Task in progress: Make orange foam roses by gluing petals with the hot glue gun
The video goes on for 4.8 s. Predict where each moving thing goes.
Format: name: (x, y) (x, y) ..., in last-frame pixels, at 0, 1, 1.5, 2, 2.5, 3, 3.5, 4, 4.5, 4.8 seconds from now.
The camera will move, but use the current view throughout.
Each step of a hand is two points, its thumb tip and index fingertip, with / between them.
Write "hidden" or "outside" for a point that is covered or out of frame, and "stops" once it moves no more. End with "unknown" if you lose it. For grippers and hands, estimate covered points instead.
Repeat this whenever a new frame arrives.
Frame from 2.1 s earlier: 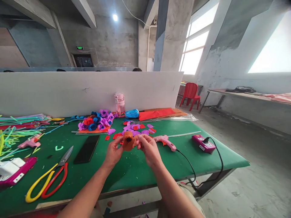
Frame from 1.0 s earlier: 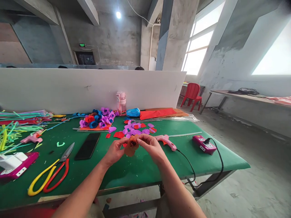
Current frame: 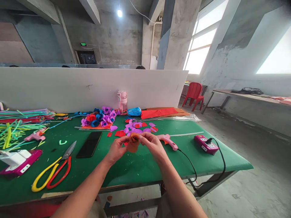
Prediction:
orange foam rose: (134, 142) (134, 140) (130, 132) (130, 132) (129, 133) (131, 134) (128, 133) (133, 134) stops
left hand: (133, 145)/(136, 140) (134, 144)/(135, 138) (131, 136)/(131, 133) (133, 136)/(135, 134) (130, 137)/(130, 132) (131, 137)/(130, 130) (132, 136)/(129, 130) (135, 137)/(132, 132) (136, 140)/(136, 135) (135, 140)/(137, 134)
right hand: (140, 136)/(141, 141) (144, 132)/(146, 140) (139, 135)/(139, 139) (136, 135)/(137, 138) (141, 131)/(141, 134) (140, 133)/(139, 134) (144, 131)/(142, 137) (136, 137)/(137, 134) (141, 137)/(138, 136) (139, 137)/(140, 136)

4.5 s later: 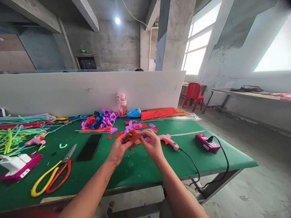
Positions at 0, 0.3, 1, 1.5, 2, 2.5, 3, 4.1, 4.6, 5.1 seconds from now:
orange foam rose: (134, 136) (133, 135) (133, 135) (132, 134) (132, 134) (134, 133) (132, 134) (130, 135) (127, 134) (123, 133)
pink hot glue gun with long glue stick: (168, 140) (168, 140) (168, 140) (168, 140) (168, 140) (168, 140) (168, 140) (172, 137) (158, 127) (152, 131)
left hand: (135, 140)/(136, 135) (134, 140)/(136, 134) (133, 141)/(136, 136) (132, 140)/(135, 137) (132, 139)/(135, 138) (134, 137)/(133, 135) (132, 138)/(132, 134) (130, 138)/(130, 134) (127, 135)/(126, 132) (124, 134)/(122, 132)
right hand: (140, 137)/(138, 136) (138, 137)/(139, 136) (136, 137)/(138, 140) (136, 137)/(136, 141) (134, 140)/(133, 141) (136, 137)/(140, 134) (134, 142)/(136, 136) (175, 140)/(175, 141) (158, 138)/(157, 134) (150, 138)/(152, 135)

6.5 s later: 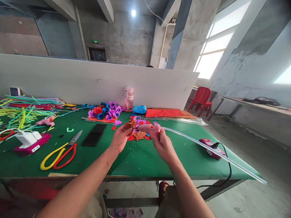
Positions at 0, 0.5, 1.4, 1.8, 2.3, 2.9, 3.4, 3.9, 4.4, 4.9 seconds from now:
pink hot glue gun with long glue stick: (151, 129) (152, 129) (156, 128) (154, 128) (150, 129) (151, 130) (150, 129) (150, 130) (154, 129) (177, 136)
right hand: (152, 135)/(153, 134) (153, 135)/(154, 135) (154, 134)/(157, 134) (153, 135)/(154, 133) (150, 136)/(151, 135) (150, 136)/(152, 135) (150, 136)/(153, 137) (149, 137)/(151, 135) (153, 136)/(156, 135) (172, 138)/(174, 139)

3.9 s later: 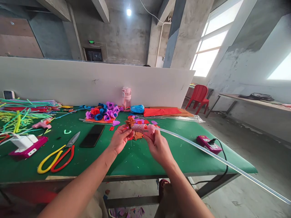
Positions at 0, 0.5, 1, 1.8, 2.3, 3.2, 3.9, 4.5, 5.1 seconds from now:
orange foam rose: (130, 124) (130, 124) (129, 124) (133, 127) (135, 127) (135, 125) (131, 126) (134, 126) (136, 127)
pink hot glue gun with long glue stick: (146, 129) (151, 127) (175, 134) (174, 139) stops
left hand: (132, 130)/(130, 125) (132, 130)/(129, 126) (130, 129)/(128, 125) (137, 133)/(132, 127) (138, 134)/(135, 127) (137, 132)/(134, 127) (135, 131)/(130, 126) (136, 133)/(134, 126) (139, 136)/(137, 130)
right hand: (146, 136)/(148, 134) (150, 134)/(153, 134) (169, 136)/(172, 137) (131, 133)/(137, 127) (135, 131)/(139, 127) (141, 130)/(136, 128) (136, 135)/(134, 127) (140, 130)/(137, 131) (141, 130)/(137, 131)

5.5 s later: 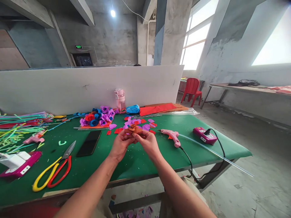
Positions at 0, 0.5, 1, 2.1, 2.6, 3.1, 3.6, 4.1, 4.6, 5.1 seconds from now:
orange foam rose: (134, 130) (135, 132) (136, 135) (141, 148) (142, 146) (142, 148) (140, 150) (143, 146) (144, 146) (139, 142)
left hand: (136, 137)/(133, 132) (136, 138)/(132, 132) (128, 133)/(128, 130) (134, 149)/(136, 158) (137, 153)/(139, 156) (139, 156)/(140, 159) (137, 156)/(135, 155) (136, 152)/(137, 152) (140, 158)/(138, 157) (128, 147)/(127, 146)
right hand: (133, 134)/(132, 134) (132, 137)/(132, 134) (135, 140)/(132, 140) (143, 155)/(143, 154) (145, 152)/(142, 153) (144, 152)/(140, 150) (145, 153)/(143, 155) (145, 151)/(143, 151) (148, 150)/(144, 149) (149, 149)/(146, 150)

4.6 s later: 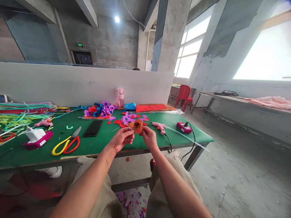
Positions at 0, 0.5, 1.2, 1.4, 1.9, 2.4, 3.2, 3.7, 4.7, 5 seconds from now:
left hand: (135, 131)/(134, 132) (127, 125)/(126, 124) (131, 128)/(132, 127) (131, 128)/(132, 126) (130, 128)/(132, 126) (131, 128)/(132, 128) (131, 129)/(134, 127) (133, 129)/(134, 128) (137, 133)/(138, 128) (134, 133)/(136, 128)
right hand: (141, 130)/(138, 130) (141, 130)/(139, 131) (140, 131)/(137, 132) (140, 131)/(137, 132) (139, 132)/(136, 132) (139, 131)/(136, 132) (138, 132)/(136, 132) (138, 132)/(136, 132) (137, 133)/(136, 136) (142, 130)/(139, 127)

